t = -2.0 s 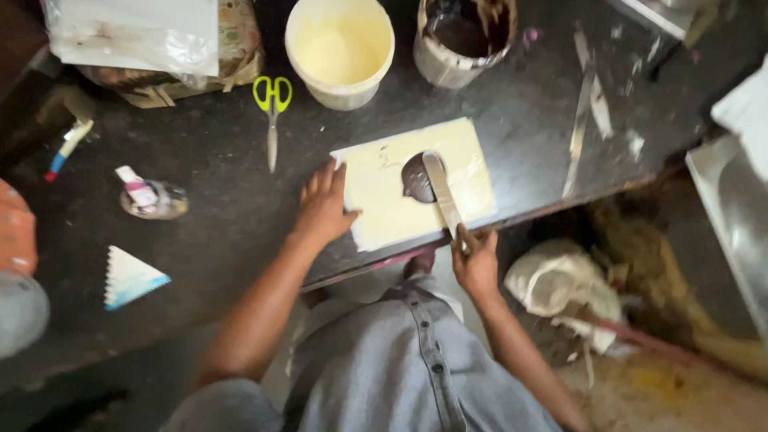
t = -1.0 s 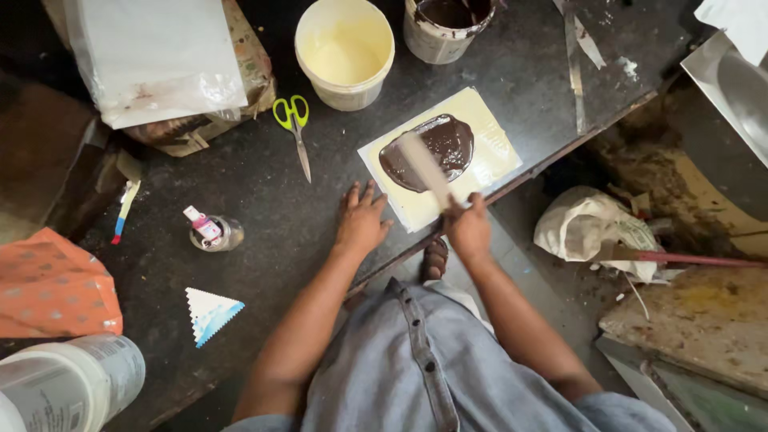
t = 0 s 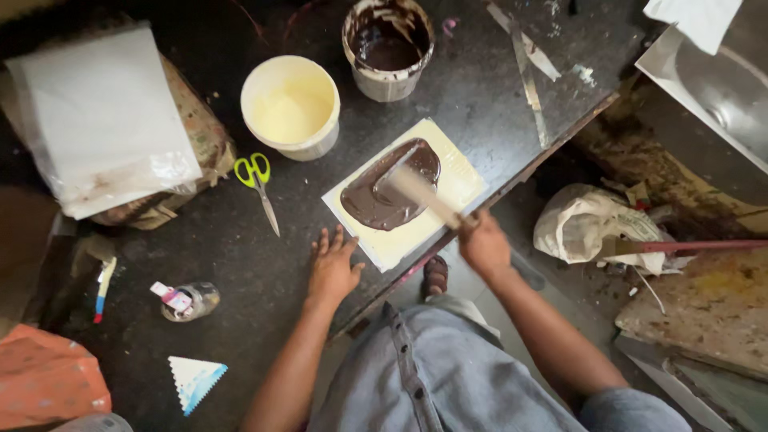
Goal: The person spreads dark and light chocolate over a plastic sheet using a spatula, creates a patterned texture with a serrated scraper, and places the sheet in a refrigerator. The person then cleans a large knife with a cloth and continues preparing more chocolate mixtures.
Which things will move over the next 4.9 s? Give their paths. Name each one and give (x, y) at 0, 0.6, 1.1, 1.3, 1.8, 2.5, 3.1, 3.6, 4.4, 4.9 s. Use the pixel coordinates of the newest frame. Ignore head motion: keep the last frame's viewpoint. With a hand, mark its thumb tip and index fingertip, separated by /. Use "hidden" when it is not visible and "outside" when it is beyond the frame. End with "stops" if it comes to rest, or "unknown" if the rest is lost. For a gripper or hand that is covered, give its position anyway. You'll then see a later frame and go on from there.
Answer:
metal spatula with black handle: (439, 208) (409, 244) (389, 248) (441, 204) (426, 206) (423, 204) (450, 223) (444, 222) (401, 256) (452, 219)
left hand: (361, 266)/(356, 236) (363, 264)/(337, 226) (377, 263)/(338, 224) (377, 261)/(342, 223) (374, 270)/(341, 229) stops
right hand: (463, 230)/(458, 218) (429, 275)/(432, 258) (407, 281)/(404, 258) (452, 237)/(454, 217) (434, 239)/(430, 224) (432, 238)/(427, 218) (477, 253)/(472, 233) (453, 264)/(453, 243) (423, 285)/(421, 265) (473, 250)/(469, 230)

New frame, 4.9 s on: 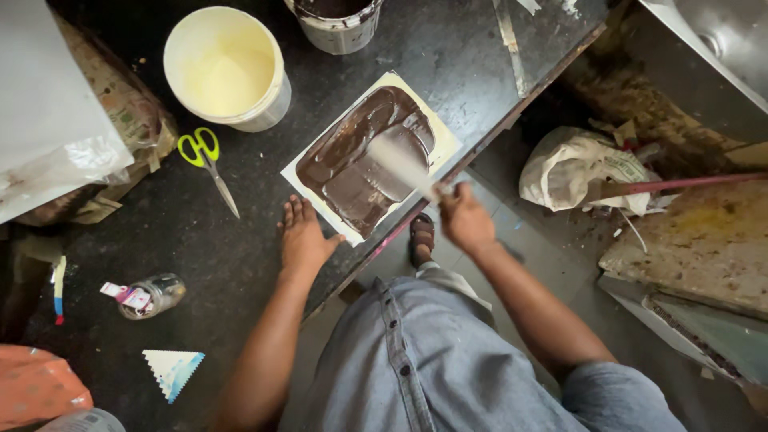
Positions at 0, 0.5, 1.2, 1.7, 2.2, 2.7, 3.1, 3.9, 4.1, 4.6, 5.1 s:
metal spatula with black handle: (418, 180) (454, 151) (429, 134) (411, 146) (354, 196) (367, 177) (422, 162) (412, 184) (372, 214) (444, 121) (397, 175)
right hand: (441, 211)/(435, 191) (470, 185)/(467, 163) (445, 164)/(444, 143) (423, 173)/(421, 153) (377, 223)/(372, 201) (385, 207)/(383, 186) (440, 197)/(437, 177) (429, 214)/(427, 193) (402, 236)/(393, 215) (469, 147)/(466, 130) (422, 200)/(413, 179)

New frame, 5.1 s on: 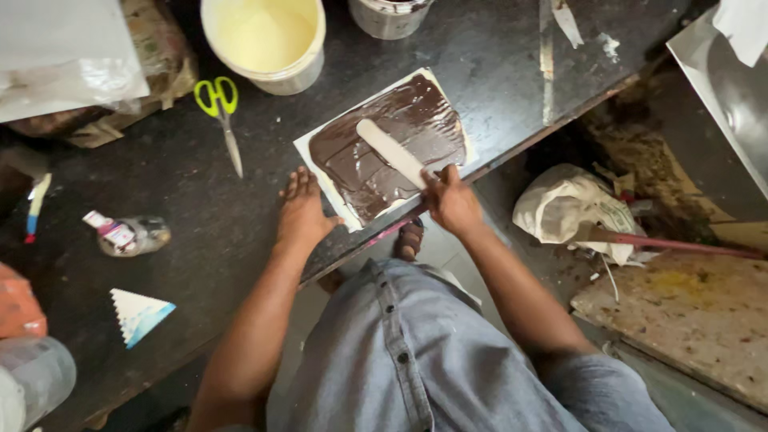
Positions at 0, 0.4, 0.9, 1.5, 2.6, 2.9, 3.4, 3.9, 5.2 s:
metal spatula with black handle: (408, 166) (366, 174) (364, 181) (403, 163) (369, 170) (454, 114) (444, 167) (363, 194) (451, 146)
right hand: (428, 196)/(424, 173) (392, 206)/(388, 184) (383, 215)/(383, 194) (404, 207)/(417, 195) (393, 195)/(392, 174) (461, 148)/(465, 127) (458, 200)/(458, 181) (379, 230)/(380, 210) (458, 181)/(462, 163)

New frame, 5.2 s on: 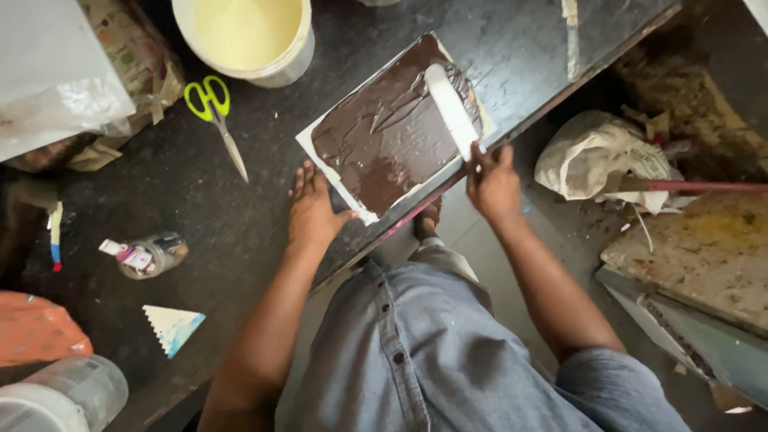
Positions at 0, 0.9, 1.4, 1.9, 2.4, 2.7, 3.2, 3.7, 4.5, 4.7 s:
metal spatula with black handle: (461, 127) (447, 161) (349, 222) (358, 197) (340, 190) (331, 201) (385, 212) outside (578, 32) (523, 36)
left hand: (357, 217)/(316, 164) (354, 223)/(313, 170) (352, 215)/(313, 166) (354, 213)/(308, 161) (349, 218)/(310, 168) (349, 217)/(310, 165) (352, 221)/(312, 169) (357, 227)/(320, 175) (351, 194)/(330, 158) (238, 266)/(214, 271)
right hand: (471, 165)/(474, 146) (465, 189)/(466, 170) (384, 234)/(382, 214) (393, 213)/(391, 190) (380, 206)/(379, 182) (371, 215)/(368, 192) (428, 220)/(421, 202) outside (562, 23)/(569, 9) (547, 32)/(557, 7)

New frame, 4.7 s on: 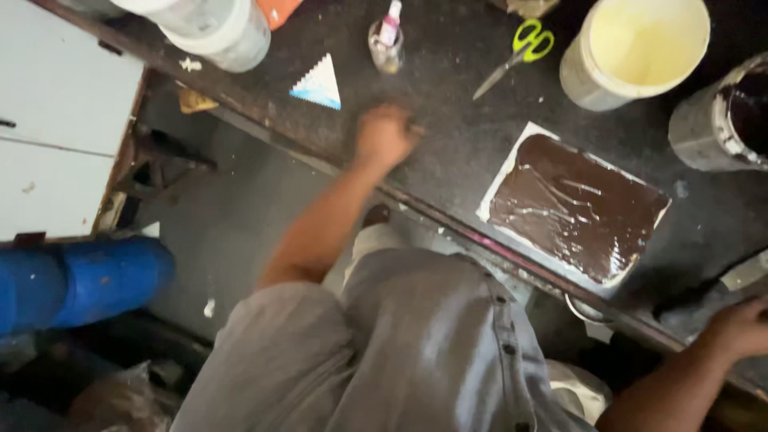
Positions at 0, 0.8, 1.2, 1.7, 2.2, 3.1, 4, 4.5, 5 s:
metal spatula with black handle: (742, 276) (666, 384) stops
white and blue triangular serrated scraper: (319, 85) (420, 175) (489, 321) outside outside outside outside outside outside
left hand: (415, 133)/(403, 115) (423, 191)/(442, 167) (455, 279)/(484, 234) outside outside outside outside outside outside
right hand: (744, 297)/outside (431, 197)/(448, 180) (493, 326)/(507, 312) outside outside outside outside outside outside

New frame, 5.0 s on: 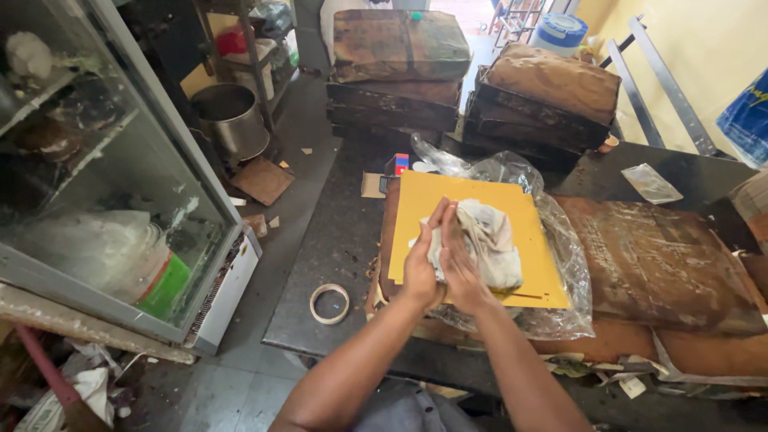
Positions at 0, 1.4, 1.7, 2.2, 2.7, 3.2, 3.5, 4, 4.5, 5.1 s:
white and blue triangular serrated scraper: (434, 246) outside outside hidden hidden hidden hidden hidden hidden hidden
stained white cloth: (482, 242) (422, 315) hidden hidden hidden hidden hidden hidden hidden hidden
left hand: (414, 222)/(440, 202) outside outside unknown
right hand: (442, 262)/(446, 226) (364, 322)/(367, 285) outside unknown

